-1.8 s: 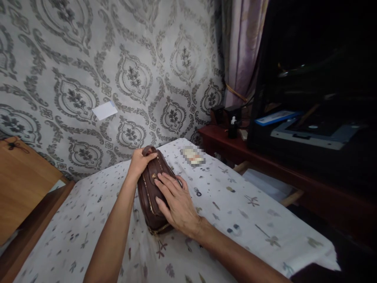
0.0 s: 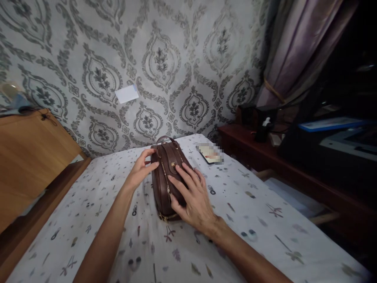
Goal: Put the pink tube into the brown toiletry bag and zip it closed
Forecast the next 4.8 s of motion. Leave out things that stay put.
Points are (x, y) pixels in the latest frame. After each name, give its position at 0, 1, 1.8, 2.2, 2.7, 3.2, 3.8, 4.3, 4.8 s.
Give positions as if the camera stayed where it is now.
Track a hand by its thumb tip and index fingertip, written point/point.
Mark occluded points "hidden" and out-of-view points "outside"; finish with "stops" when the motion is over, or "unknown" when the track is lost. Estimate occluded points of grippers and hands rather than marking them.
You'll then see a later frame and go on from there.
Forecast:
left hand: (160, 162)/(157, 151) (165, 166)/(166, 168) (162, 160)/(173, 159) (162, 161)/(178, 156) (180, 188)/(188, 181) (182, 193)/(187, 180) (181, 190)/(187, 177) (178, 188)/(186, 176) (173, 170)/(180, 167)
right hand: (174, 192)/(168, 177) (173, 193)/(167, 180) (191, 177)/(180, 169) (194, 174)/(183, 168) (194, 173)/(185, 167) (194, 174)/(185, 168) (195, 174)/(185, 168) (190, 183)/(183, 170) (176, 198)/(177, 178)

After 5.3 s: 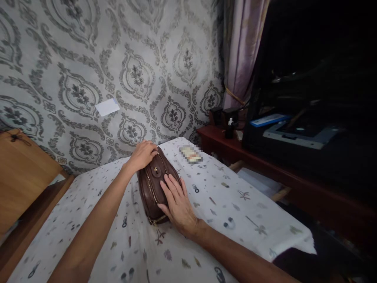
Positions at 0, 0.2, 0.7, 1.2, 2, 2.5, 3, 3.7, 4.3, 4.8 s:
left hand: (157, 152)/(157, 154) (157, 151)/(157, 153) (156, 153)/(157, 154) (157, 156)/(160, 157) (161, 156)/(162, 160) (140, 161)/(141, 157) (142, 161)/(139, 170) (142, 166)/(143, 171) (143, 170)/(144, 174) (146, 173)/(145, 180)
right hand: (161, 200)/(159, 181) (160, 200)/(159, 182) (158, 201)/(159, 183) (158, 201)/(159, 183) (158, 201)/(159, 183) (160, 200)/(157, 183) (160, 201)/(154, 187) (161, 199)/(153, 192) stops

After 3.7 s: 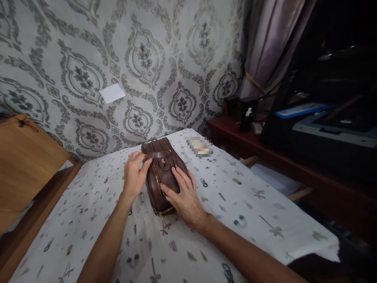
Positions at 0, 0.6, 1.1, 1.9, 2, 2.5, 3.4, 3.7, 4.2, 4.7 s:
left hand: (149, 158)/(150, 162) (150, 161)/(151, 165) (153, 165)/(152, 172) (167, 149)/(169, 149) (167, 149)/(168, 151) (168, 150)/(168, 156) (168, 158)/(169, 161) (168, 158)/(171, 162) (171, 164)/(171, 170) (170, 162)/(170, 164)
right hand: (167, 192)/(160, 185) (167, 193)/(158, 186) (167, 193)/(159, 186) (165, 194)/(164, 180) (165, 194)/(165, 179) (163, 197)/(165, 177) (172, 199)/(174, 178) stops

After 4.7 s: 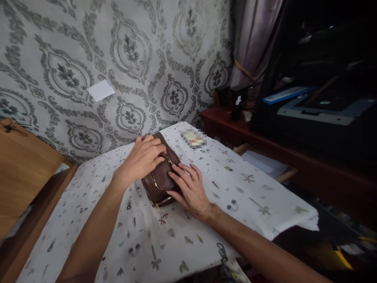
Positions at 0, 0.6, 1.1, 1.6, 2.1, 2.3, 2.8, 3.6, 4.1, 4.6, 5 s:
left hand: (163, 155)/(163, 157) (147, 153)/(143, 158) (148, 158)/(146, 161) (149, 161)/(145, 166) (152, 168)/(147, 174) (152, 167)/(146, 174) (161, 160)/(172, 149) (167, 161)/(165, 168) (168, 169)/(168, 176) (168, 168)/(168, 173) (142, 160)/(144, 157)
right hand: (167, 189)/(167, 173) (167, 189)/(163, 178) (168, 191)/(155, 187) (169, 189)/(156, 186) (169, 188)/(157, 185) (170, 188)/(158, 185) (177, 176)/(179, 159) (167, 184)/(178, 158) (168, 181)/(178, 159) (168, 184)/(178, 160) (168, 186)/(178, 161)

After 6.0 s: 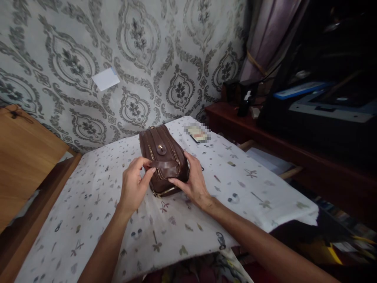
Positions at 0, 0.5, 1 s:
left hand: (152, 166)/(152, 168) (152, 174)/(154, 175) (154, 185)/(159, 188)

